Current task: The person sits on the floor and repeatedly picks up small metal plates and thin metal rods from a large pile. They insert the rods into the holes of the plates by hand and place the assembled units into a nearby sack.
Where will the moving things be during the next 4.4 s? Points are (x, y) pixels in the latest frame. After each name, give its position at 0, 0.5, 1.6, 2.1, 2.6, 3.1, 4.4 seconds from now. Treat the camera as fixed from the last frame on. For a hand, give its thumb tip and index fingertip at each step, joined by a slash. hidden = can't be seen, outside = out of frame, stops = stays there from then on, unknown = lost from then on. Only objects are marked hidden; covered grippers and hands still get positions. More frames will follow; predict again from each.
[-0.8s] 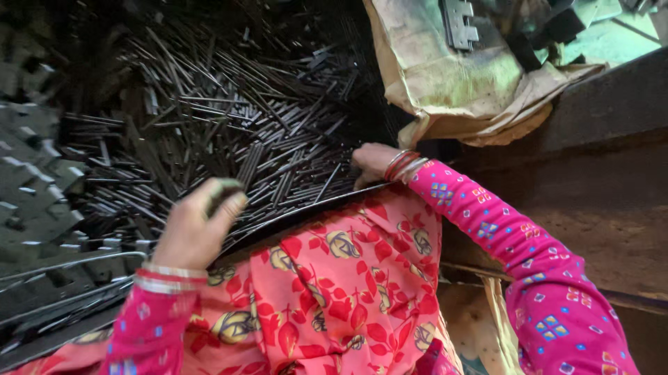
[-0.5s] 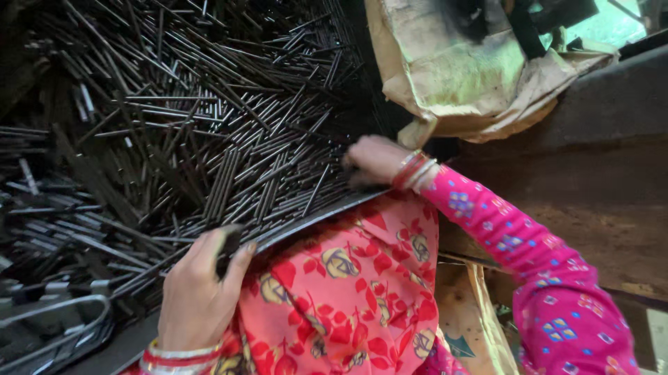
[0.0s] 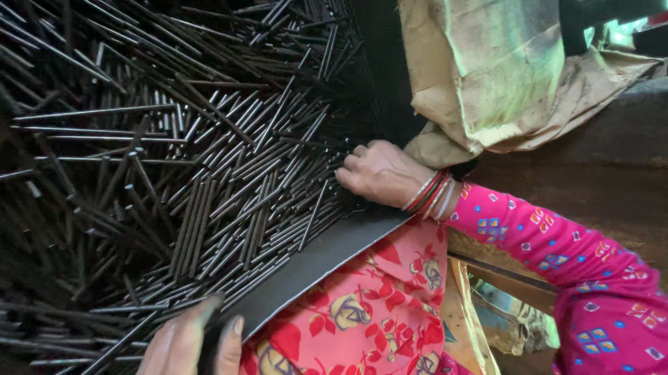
notched metal hinge plate: hidden hidden (319, 166) (401, 142) (252, 128) (308, 148) (499, 35)
notched metal hinge plate: hidden hidden hidden (147, 146) (189, 152) (183, 169) (490, 26)
left hand: (235, 320)/(211, 296) (219, 349)/(192, 323) (321, 198)/(309, 191) (155, 166)/(149, 164) (169, 149)/(163, 148) (149, 143)/(172, 140) (223, 163)/(215, 153)
right hand: (356, 183)/(359, 180) (343, 198)/(340, 189) (326, 175)/(331, 162) (394, 120)/(371, 116) (253, 130)/(263, 122) (293, 132)/(284, 126) (470, 23)/(481, 22)

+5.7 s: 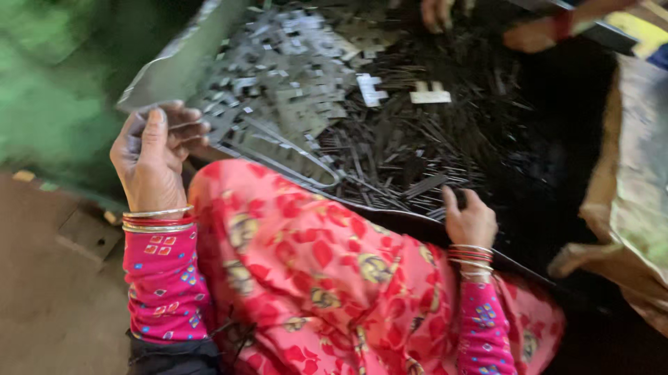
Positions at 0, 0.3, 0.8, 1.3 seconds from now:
left hand: (155, 118)/(175, 114) (137, 203)/(151, 196) (233, 186)/(240, 179) (305, 128)/(303, 121)
right hand: (444, 189)/(459, 193) (443, 189)/(457, 190) (458, 177)/(466, 182) (468, 197)/(477, 200)

